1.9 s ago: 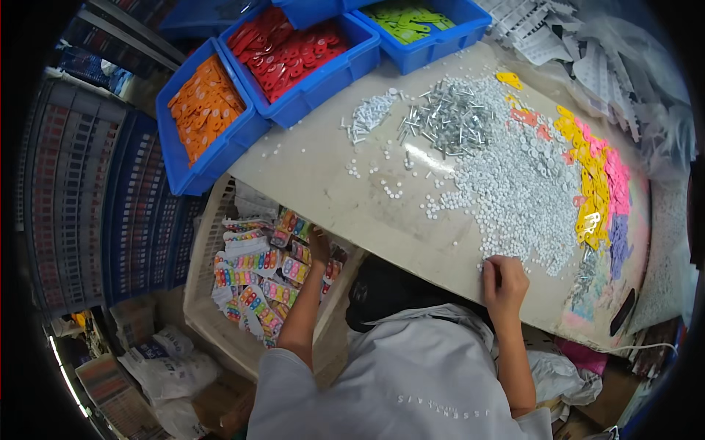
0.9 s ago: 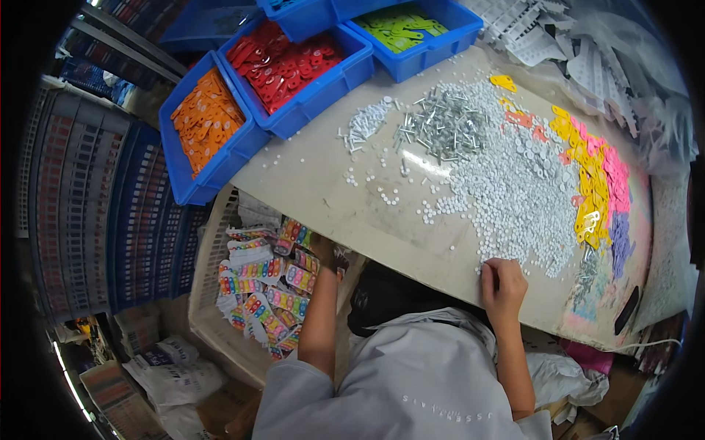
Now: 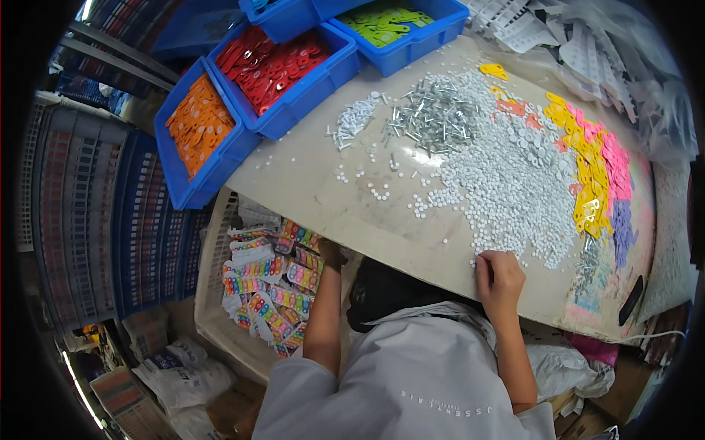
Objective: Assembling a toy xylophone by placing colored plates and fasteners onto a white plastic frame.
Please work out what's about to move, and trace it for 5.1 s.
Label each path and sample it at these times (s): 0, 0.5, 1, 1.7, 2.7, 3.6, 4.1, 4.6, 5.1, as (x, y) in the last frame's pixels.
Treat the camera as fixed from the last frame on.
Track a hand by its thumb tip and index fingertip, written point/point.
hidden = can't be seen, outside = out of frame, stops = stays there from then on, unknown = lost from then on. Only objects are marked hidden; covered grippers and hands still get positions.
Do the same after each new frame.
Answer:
white plastic xylophone frame: hidden (629, 86) (608, 75) (642, 114) (495, 186) (507, 217) (514, 230) stops
left hand: (339, 240)/(337, 229) (294, 223)/(290, 217) (413, 230)/(412, 224) (430, 222)/(429, 210) (439, 263)/(411, 208) (474, 295)/(495, 269) (441, 158)/(443, 154) (438, 155)/(438, 152) (438, 155)/(437, 152)
right hand: (482, 259)/(485, 259) (527, 236)/(532, 235) (577, 83)/(577, 74) (667, 153)/(655, 140) (499, 231)/(490, 223) (578, 278)/(581, 275) (574, 278)/(579, 275) (543, 205)/(546, 199) (519, 188)/(520, 182)

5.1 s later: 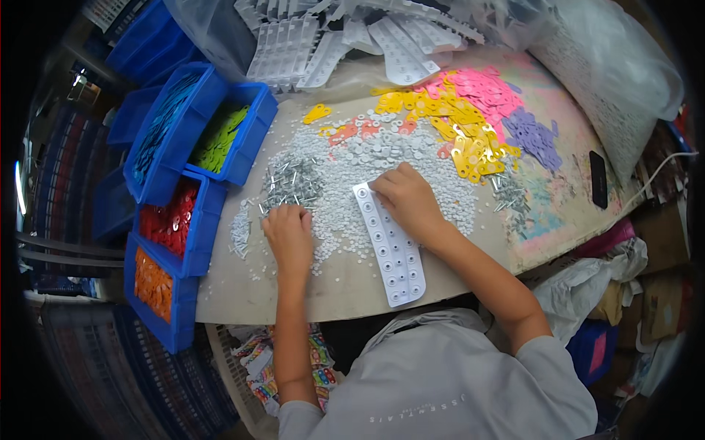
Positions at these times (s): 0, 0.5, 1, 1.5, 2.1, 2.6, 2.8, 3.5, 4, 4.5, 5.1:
left hand: (307, 216)/(303, 216) (326, 213)/(324, 205) (377, 202)/(373, 196) (378, 202)/(375, 195) (257, 250)/(259, 244) (278, 251)/(279, 246) (276, 253)/(275, 246) (382, 231)/(378, 222) (385, 231)/(385, 221) (302, 221)/(302, 216) (292, 219)/(285, 216)
right hand: (382, 194)/(378, 189) (507, 217)/(503, 208) (496, 209)/(496, 204) (450, 210)/(447, 204) (392, 218)/(388, 206) (392, 215)/(390, 205) (391, 223)/(383, 218) (489, 210)/(489, 205) (408, 244)/(403, 233) (401, 253)/(400, 247) (502, 203)/(503, 198)

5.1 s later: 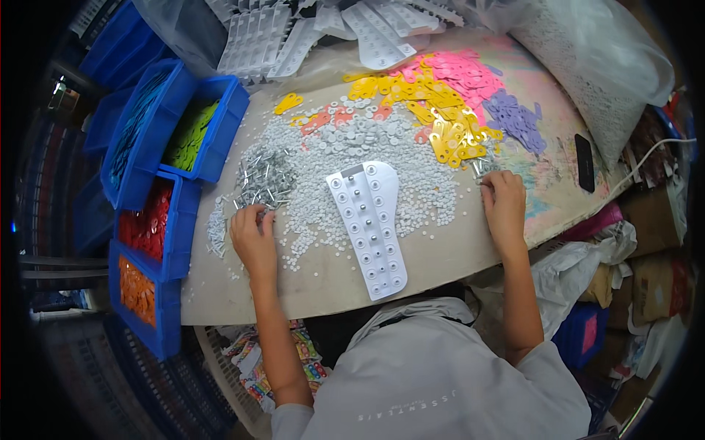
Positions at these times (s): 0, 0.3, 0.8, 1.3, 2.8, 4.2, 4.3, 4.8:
left hand: (269, 214)/(262, 211) (281, 219)/(276, 219) (376, 246)/(372, 242) (352, 266)/(361, 257) (368, 281)/(371, 272) (354, 156)/(352, 152) (354, 157)/(352, 152) (336, 186)/(336, 178)
right hand: (486, 189)/(487, 183) (481, 185)/(483, 180) (393, 261)/(395, 250) (386, 273)/(389, 267) (398, 263)/(391, 254) (369, 155)/(366, 149) (369, 155)/(366, 148) (386, 172)/(387, 167)

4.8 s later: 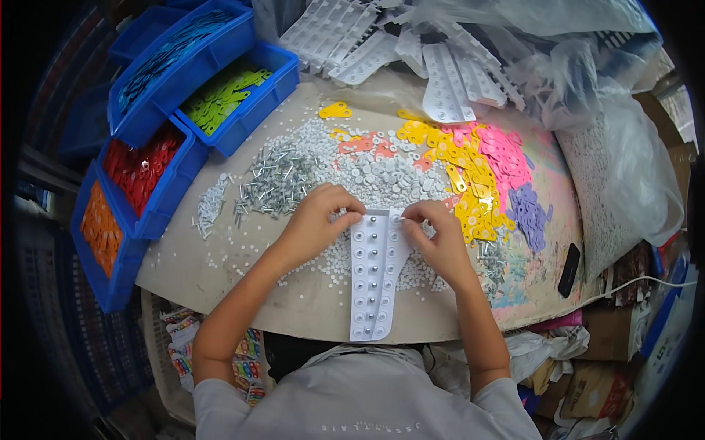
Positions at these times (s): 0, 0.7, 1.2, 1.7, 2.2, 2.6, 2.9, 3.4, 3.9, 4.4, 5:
left hand: (354, 217)/(356, 210) (359, 221)/(357, 215) (352, 183)/(350, 180) (359, 182)/(361, 175) (360, 242)/(362, 238) (359, 240)/(359, 233) (359, 247)/(359, 239) (357, 231)/(359, 225) (359, 187)/(362, 181) (355, 223)/(353, 212) (361, 261)/(358, 253)
right hand: (407, 225)/(410, 220) (399, 221)/(401, 215) (401, 232)/(400, 224) (426, 202)/(429, 198) (401, 244)/(401, 236) (397, 244)/(400, 237) (395, 244)/(397, 239) (401, 244)/(402, 237) (426, 199)/(425, 192) (424, 227)/(426, 222) (396, 259)/(396, 253)

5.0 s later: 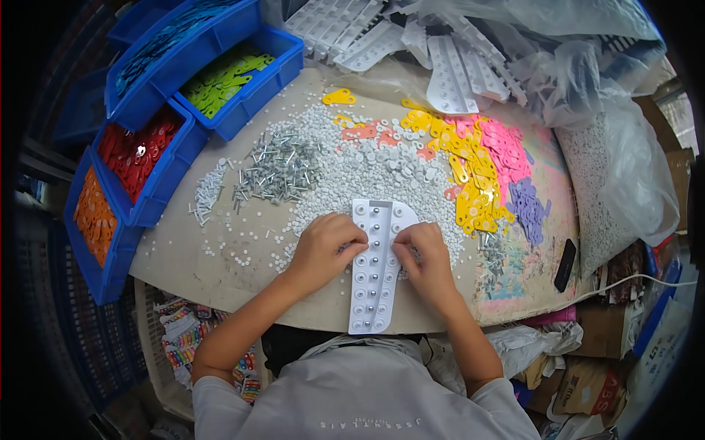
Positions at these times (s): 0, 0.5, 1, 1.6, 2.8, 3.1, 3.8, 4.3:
left hand: (362, 249)/(360, 241) (354, 167)/(352, 163) (353, 170)/(351, 165) (359, 266)/(361, 262) (358, 265)/(365, 256) (350, 224)/(352, 220) (359, 159)/(358, 155) (360, 195)/(360, 188)
right hand: (398, 248)/(398, 242) (419, 228)/(421, 224) (418, 186)/(420, 180) (422, 226)/(421, 218) (395, 264)/(398, 259) (405, 261)/(407, 257) (438, 181)/(441, 178) (437, 216)/(441, 213)

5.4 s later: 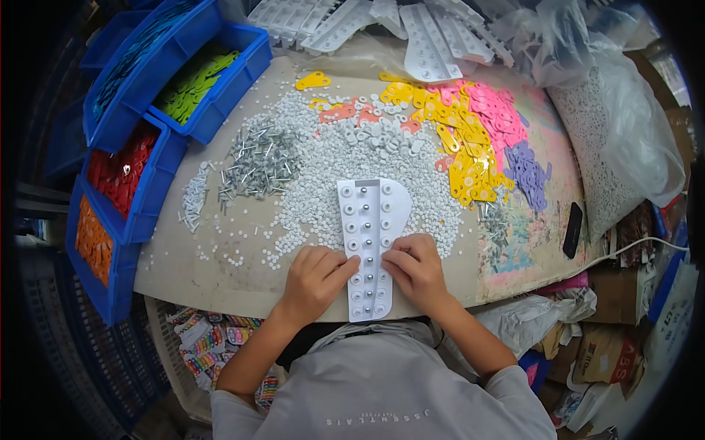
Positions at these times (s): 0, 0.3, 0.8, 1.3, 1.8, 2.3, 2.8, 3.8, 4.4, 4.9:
left hand: (350, 272)/(353, 263) (355, 271)/(360, 261) (355, 176)/(361, 171) (383, 156)/(383, 150) (342, 244)/(344, 237) (358, 284)/(355, 279) (354, 286)/(357, 272) (353, 140)/(350, 134) (352, 277)/(352, 269) (358, 300)/(357, 296)
right hand: (384, 266)/(387, 258) (385, 266)/(387, 257) (425, 185)/(428, 174) (424, 159)/(425, 152) (410, 252)/(408, 244) (387, 280)/(388, 273) (387, 281)/(387, 272) (415, 152)/(418, 146) (400, 274)/(401, 267) (385, 297)/(386, 292)

